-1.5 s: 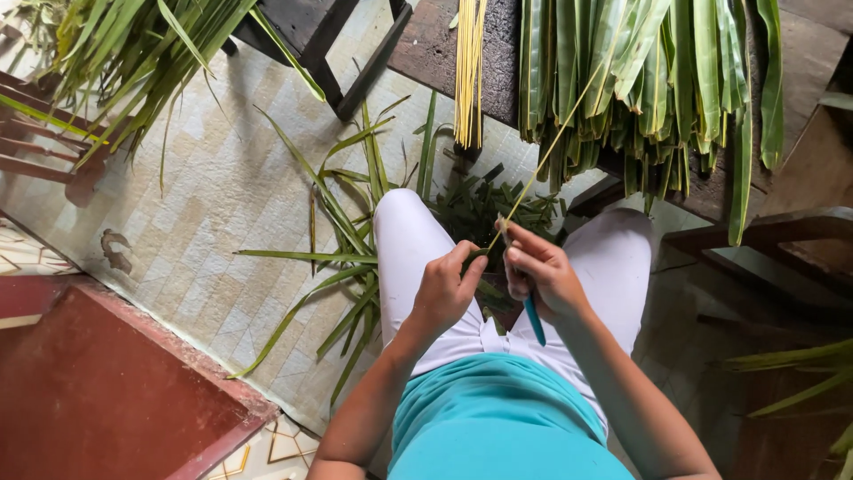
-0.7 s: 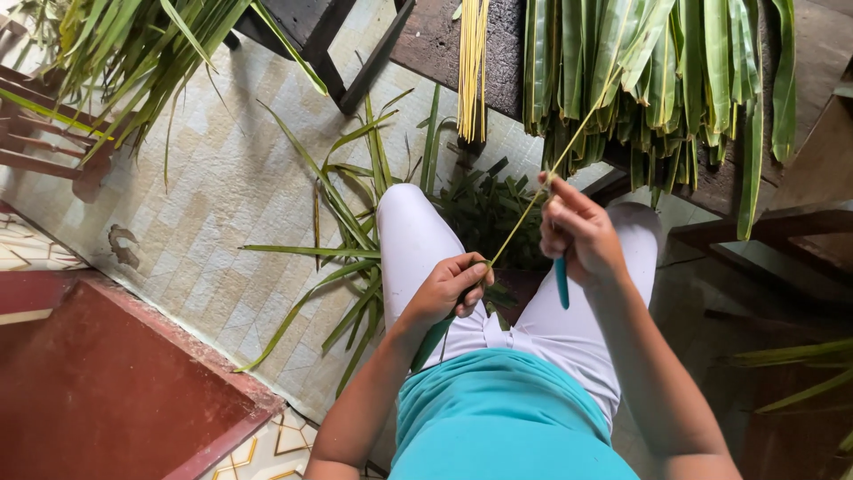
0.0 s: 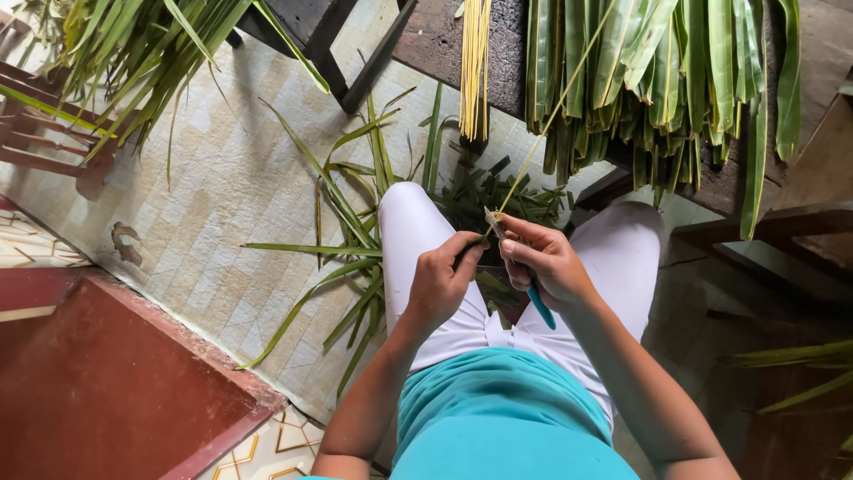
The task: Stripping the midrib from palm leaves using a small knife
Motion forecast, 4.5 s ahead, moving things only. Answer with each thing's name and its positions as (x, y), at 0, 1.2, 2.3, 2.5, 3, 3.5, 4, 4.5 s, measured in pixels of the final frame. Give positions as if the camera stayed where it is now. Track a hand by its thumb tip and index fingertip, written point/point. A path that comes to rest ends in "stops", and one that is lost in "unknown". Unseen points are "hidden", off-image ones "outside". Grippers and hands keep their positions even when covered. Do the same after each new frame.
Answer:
small knife with teal handle: (522, 273) (522, 278) (568, 220) (517, 278) (520, 271) (552, 232) (539, 255) (520, 273)
palm leaf midrib: (530, 157) (526, 169) (551, 178) (529, 169) (544, 158) (543, 161) (544, 173) (528, 174)
left hand: (477, 246)/(487, 246) (473, 261)/(485, 254) (476, 279)/(484, 275) (480, 251)/(490, 255) (477, 238)/(492, 244) (478, 263)/(487, 281) (485, 259)/(498, 264) (482, 254)/(494, 253)
right hand: (506, 243)/(500, 212) (507, 247)/(500, 211) (566, 176)/(564, 142) (505, 248)/(502, 215) (508, 249)/(503, 214) (546, 193)/(542, 159) (534, 227)/(533, 194) (510, 250)/(506, 217)

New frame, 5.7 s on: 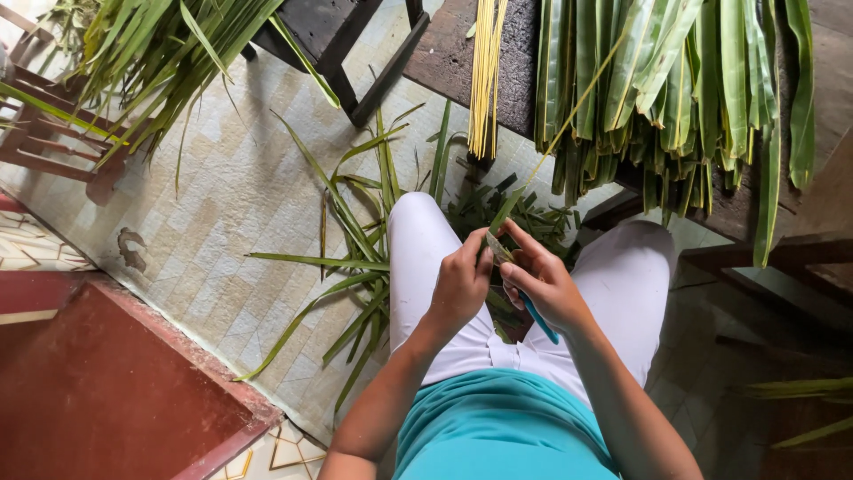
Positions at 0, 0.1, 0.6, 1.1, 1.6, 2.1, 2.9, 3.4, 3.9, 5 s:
small knife with teal handle: (521, 289) (522, 293) (516, 290) (526, 293) (528, 290) (575, 251) (525, 289) (550, 279) (550, 280) (538, 294)
palm leaf midrib: (540, 167) (554, 166) (580, 157) (588, 161) (589, 162) (579, 159) (571, 161) (575, 167) (560, 161) (558, 157)
left hand: (488, 250)/(496, 232) (495, 250)/(502, 226) (494, 247)/(499, 219) (494, 253)/(505, 238) (501, 249)/(506, 239) (498, 256)/(507, 253) (490, 249)/(494, 243) (496, 255)/(500, 257) (496, 258)/(504, 274) (494, 262)/(499, 277)
right hand: (504, 267)/(504, 222) (501, 267)/(502, 219) (505, 259)/(504, 218) (512, 265)/(508, 228) (514, 261)/(510, 228) (563, 213)/(564, 180) (509, 264)/(505, 232) (535, 245)/(530, 210) (535, 246)/(530, 216) (521, 266)/(515, 234)

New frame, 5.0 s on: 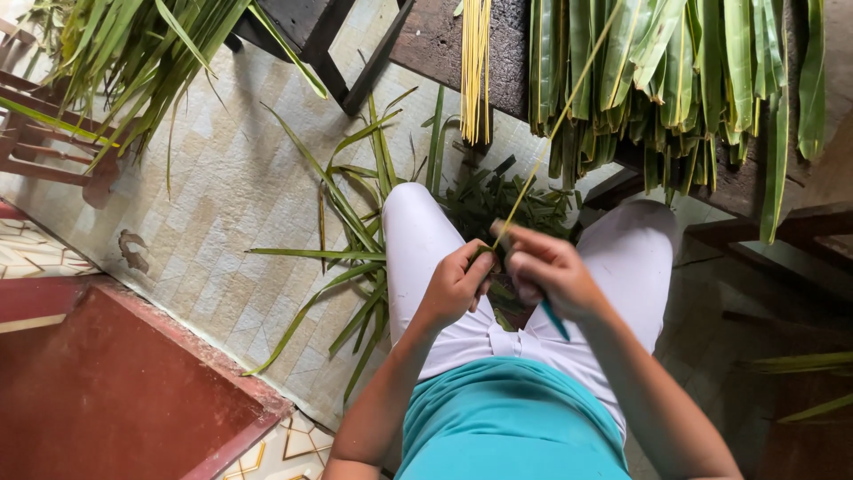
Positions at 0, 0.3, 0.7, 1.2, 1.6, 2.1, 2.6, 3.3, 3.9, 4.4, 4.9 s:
small knife with teal handle: (534, 285) (558, 261) (532, 286) (527, 291) (519, 262) (528, 288) (529, 279) (546, 278) (543, 272) (599, 235) (536, 282)
palm leaf midrib: (549, 144) (566, 148) (562, 154) (550, 152) (476, 128) (424, 214) (435, 264) (488, 245) (511, 252) (504, 276) (505, 238)
left hand: (487, 255)/(494, 269) (490, 266)/(487, 280) (490, 254)/(487, 263) (488, 254)/(490, 266) (509, 255)/(507, 252) (487, 218)/(497, 211) (492, 230)/(495, 216) (508, 239)/(510, 218) (514, 255)/(524, 255) (497, 286)/(507, 285) (502, 248)/(511, 244)
right hand: (516, 257)/(508, 225) (546, 217)/(540, 182) (518, 255)/(513, 222) (510, 263)/(505, 230) (508, 252)/(503, 220) (516, 263)/(513, 226) (526, 248)/(523, 214) (544, 243)/(540, 208) (533, 255)/(534, 216) (593, 197)/(605, 155) (522, 257)/(520, 217)

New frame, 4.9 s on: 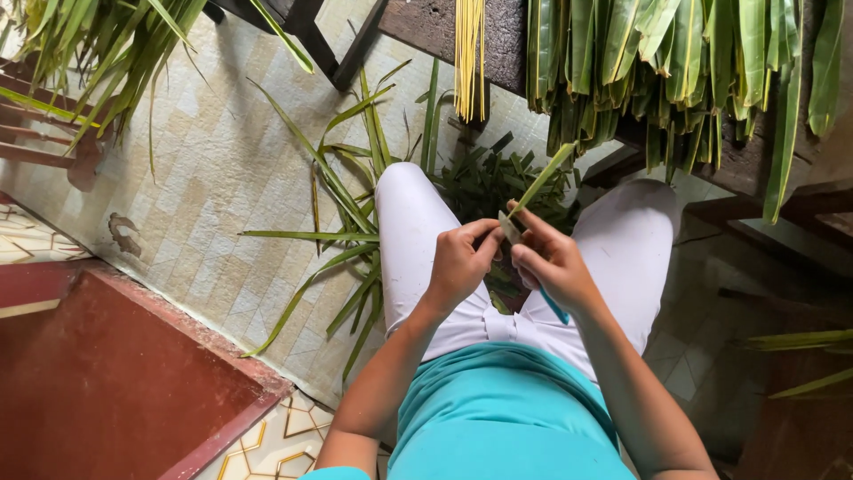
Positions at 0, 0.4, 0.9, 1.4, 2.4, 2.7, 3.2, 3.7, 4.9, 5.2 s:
small knife with teal handle: (533, 269) (546, 251) (552, 249) (568, 232) (539, 261) (533, 270) (542, 265) (548, 245) (566, 241) (530, 275)
palm leaf midrib: (501, 224) (503, 235) (503, 242) (493, 232) (495, 224) (497, 222) (492, 226) (491, 234) (483, 237) (494, 228)
left hand: (498, 235)/(508, 230) (494, 249)/(504, 245) (494, 259)/(503, 253) (484, 248)/(492, 244) (484, 240)/(493, 234) (487, 234)/(494, 227) (481, 241)/(492, 239) (480, 252)/(489, 248) (472, 253)/(478, 243) (484, 242)/(490, 231)
right hand: (518, 244)/(517, 203) (531, 229)/(530, 185) (534, 230)/(563, 160) (550, 203)/(562, 153) (522, 234)/(519, 193) (520, 238)/(513, 200) (528, 233)/(525, 192) (539, 210)/(533, 171) (557, 201)/(551, 163) (517, 241)/(509, 204)

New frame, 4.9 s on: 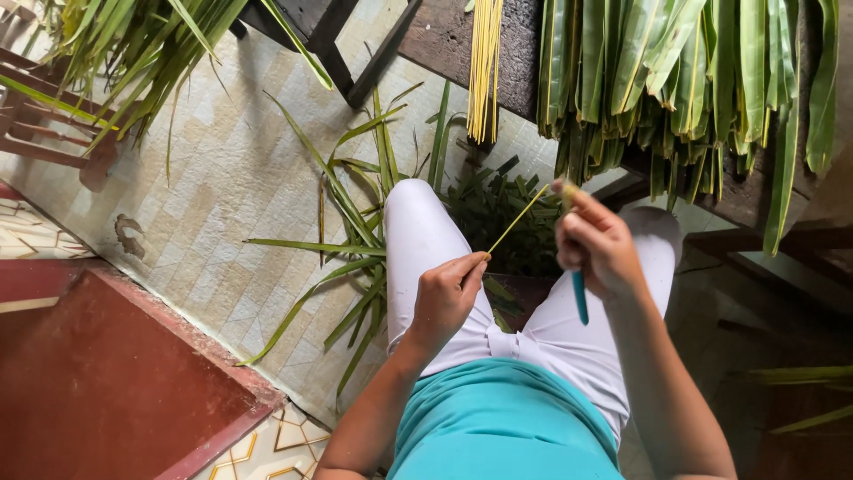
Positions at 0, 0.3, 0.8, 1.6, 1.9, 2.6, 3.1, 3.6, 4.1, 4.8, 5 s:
small knife with teal handle: (574, 256) (537, 287) (541, 286) (527, 293) (560, 261) (550, 278) (568, 240) (536, 295) (561, 266) (545, 287) (534, 292)
left hand: (482, 263)/(488, 254) (494, 253)/(500, 242) (485, 255)/(495, 250) (486, 253)/(492, 248) (484, 266)/(490, 264) (489, 264)/(498, 267) (476, 275)/(487, 281) (496, 254)/(510, 259) (485, 263)/(495, 267) (491, 257)/(499, 247) (491, 259)/(497, 249)
right hand: (567, 216)/(562, 179) (526, 253)/(519, 217) (530, 254)/(528, 213) (511, 261)/(505, 226) (550, 218)/(543, 182) (537, 238)/(531, 202) (569, 196)/(569, 161) (524, 265)/(518, 228) (550, 229)/(547, 190) (534, 249)/(527, 209) (524, 257)/(516, 222)

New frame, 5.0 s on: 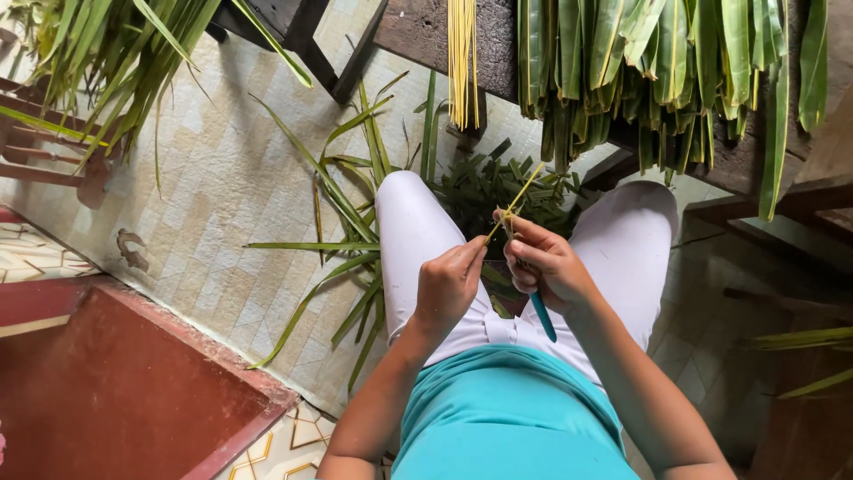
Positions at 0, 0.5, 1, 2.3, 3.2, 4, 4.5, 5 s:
small knife with teal handle: (528, 280) (532, 285) (567, 260) (570, 251) (526, 246) (512, 243) (506, 255) (503, 255)
palm leaf midrib: (492, 233) (493, 232) (493, 239) (407, 283) (480, 70) outside (462, 34) (462, 34)
left hand: (482, 248)/(488, 238) (483, 245)/(490, 236) (481, 253)/(486, 244) (471, 265)/(479, 259) (508, 184)/(509, 163) (465, 105)/(456, 86) (547, 359)/(635, 295) (468, 435)/(480, 371)
right hand: (516, 244)/(507, 210) (518, 246)/(510, 208) (556, 217)/(554, 176) (543, 227)/(554, 190) (509, 219)/(511, 214) (495, 219)/(497, 213) (489, 230)/(489, 223) (484, 232)/(485, 224)

